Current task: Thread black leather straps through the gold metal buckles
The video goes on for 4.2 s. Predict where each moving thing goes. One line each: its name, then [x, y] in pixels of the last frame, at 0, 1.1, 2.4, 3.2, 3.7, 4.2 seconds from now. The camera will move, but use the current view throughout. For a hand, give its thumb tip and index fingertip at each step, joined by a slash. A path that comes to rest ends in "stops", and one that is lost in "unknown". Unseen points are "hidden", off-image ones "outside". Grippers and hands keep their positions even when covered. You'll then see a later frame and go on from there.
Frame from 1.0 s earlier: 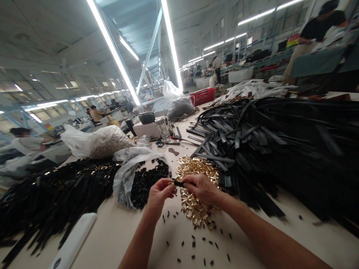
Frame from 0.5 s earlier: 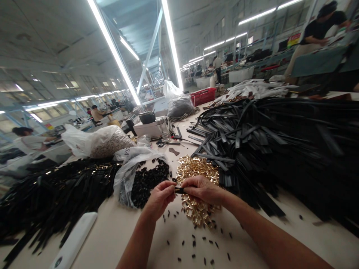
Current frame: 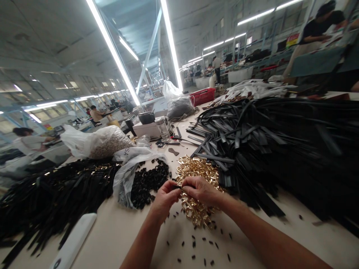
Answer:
black leather strap: [180, 188] [180, 187] [181, 186] [181, 187] [180, 188] [181, 198]
left hand: [181, 190]/[178, 186] [180, 189]/[176, 189] [178, 187]/[177, 188] [181, 188]/[177, 187] [178, 189]/[178, 185] [183, 198]/[179, 197]

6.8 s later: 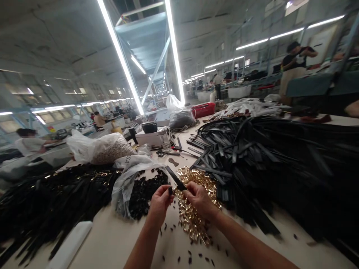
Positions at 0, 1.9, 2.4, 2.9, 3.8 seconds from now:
black leather strap: [177, 179] hidden [174, 197] [171, 193] [178, 194]

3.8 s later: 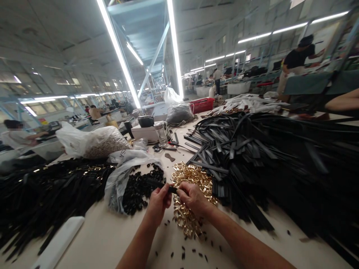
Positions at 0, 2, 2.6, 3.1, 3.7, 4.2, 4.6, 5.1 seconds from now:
black leather strap: [173, 190] [107, 173] hidden hidden hidden hidden hidden hidden
black leather strap: hidden hidden hidden [201, 170] [179, 183] [181, 191] [181, 190] [185, 191]
left hand: [169, 185]/[173, 187] [114, 164]/[117, 171] [149, 178]/[145, 172] [171, 186]/[169, 178] [168, 182]/[168, 178] [172, 185]/[170, 183] [172, 185]/[171, 180] [179, 193]/[179, 190]
right hand: [178, 191]/[180, 198] [184, 182]/[184, 181] [207, 166]/[204, 163] [208, 171]/[206, 171] [188, 181]/[186, 185] [178, 193]/[177, 190] [181, 192]/[180, 193] [183, 191]/[184, 194]

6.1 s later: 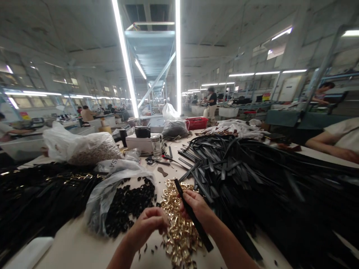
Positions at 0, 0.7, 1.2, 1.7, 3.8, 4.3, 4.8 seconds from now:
black leather strap: [192, 214] [174, 216] [174, 202] stops
left hand: [165, 219]/[165, 229] [169, 211]/[166, 203] [157, 201]/[154, 193] [157, 201]/[155, 194] unknown
right hand: [182, 192]/[179, 198] [170, 222]/[171, 211] [182, 205]/[180, 198] [178, 208]/[178, 198] [177, 208]/[180, 205] [176, 208]/[181, 206] [176, 208]/[179, 204]

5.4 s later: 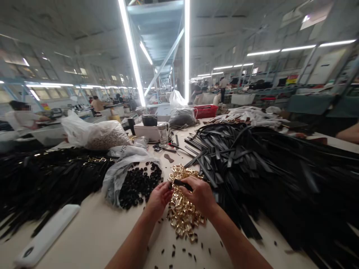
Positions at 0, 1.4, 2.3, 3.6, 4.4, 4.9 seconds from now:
black leather strap: [183, 185] [183, 190] [184, 192] [190, 180] stops
left hand: [171, 183]/[170, 184] [174, 185]/[173, 188] [178, 189]/[178, 192] [147, 184]/[148, 182] [173, 190]/[175, 189] unknown
right hand: [183, 186]/[182, 183] [179, 193]/[181, 192] [181, 195]/[182, 193] [191, 181]/[191, 180] [193, 181]/[195, 181] [191, 184]/[194, 183]

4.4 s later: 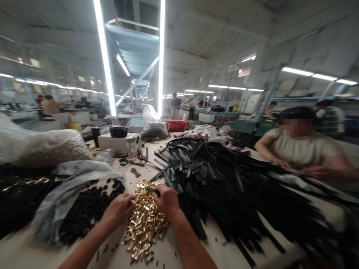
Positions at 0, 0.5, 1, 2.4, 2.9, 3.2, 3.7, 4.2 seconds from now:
black leather strap: [154, 191] [152, 193] [149, 194] [144, 199] [142, 202] stops
right hand: [154, 193]/[156, 193] [152, 196]/[155, 195] [152, 197]/[155, 196] [147, 203]/[148, 203] [142, 206]/[145, 204] [141, 205]/[145, 202] [140, 206]/[145, 202] [139, 207]/[144, 204]

